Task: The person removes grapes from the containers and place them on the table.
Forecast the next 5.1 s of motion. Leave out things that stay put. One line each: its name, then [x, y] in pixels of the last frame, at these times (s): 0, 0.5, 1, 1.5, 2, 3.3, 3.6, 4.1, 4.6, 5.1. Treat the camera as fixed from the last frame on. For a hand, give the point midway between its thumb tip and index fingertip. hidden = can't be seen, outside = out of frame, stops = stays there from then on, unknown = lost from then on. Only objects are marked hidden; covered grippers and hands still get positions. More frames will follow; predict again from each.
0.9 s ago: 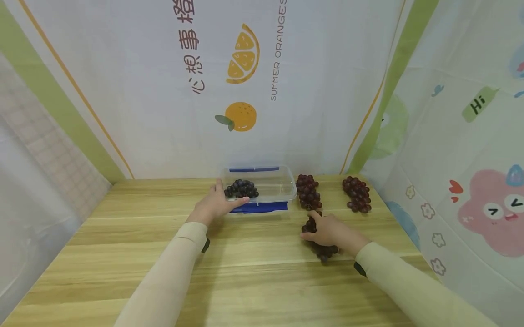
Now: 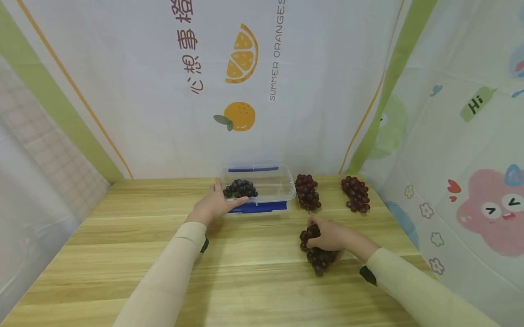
right hand: [303, 237] [304, 229] [295, 229] [293, 237] [291, 233] [256, 178] [245, 180] [238, 192] [239, 195] [241, 196]

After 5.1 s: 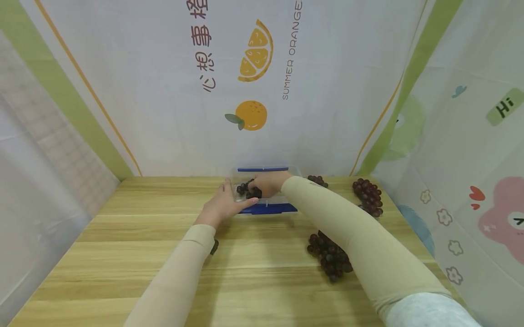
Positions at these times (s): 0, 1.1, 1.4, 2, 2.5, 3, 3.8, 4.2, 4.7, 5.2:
dark purple grape bunch: [249, 189] [265, 176] [269, 171] [271, 161] [282, 157] [301, 159] [335, 182] [354, 200] [372, 212] [382, 225]
right hand: [251, 197] [266, 180] [271, 175] [274, 167] [283, 162] [303, 168] [342, 189] [357, 205] [374, 219] [386, 232]

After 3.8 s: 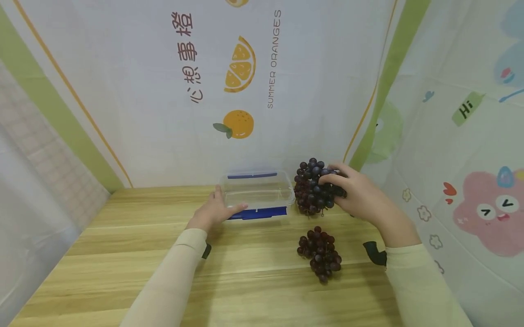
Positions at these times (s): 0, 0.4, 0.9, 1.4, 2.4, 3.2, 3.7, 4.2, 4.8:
dark purple grape bunch: [318, 183] [337, 200] [355, 212] [366, 223] [373, 243] [371, 242] stops
right hand: [325, 190] [341, 205] [358, 218] [370, 230] [383, 248] [378, 246] [356, 231] [348, 241] [349, 246]

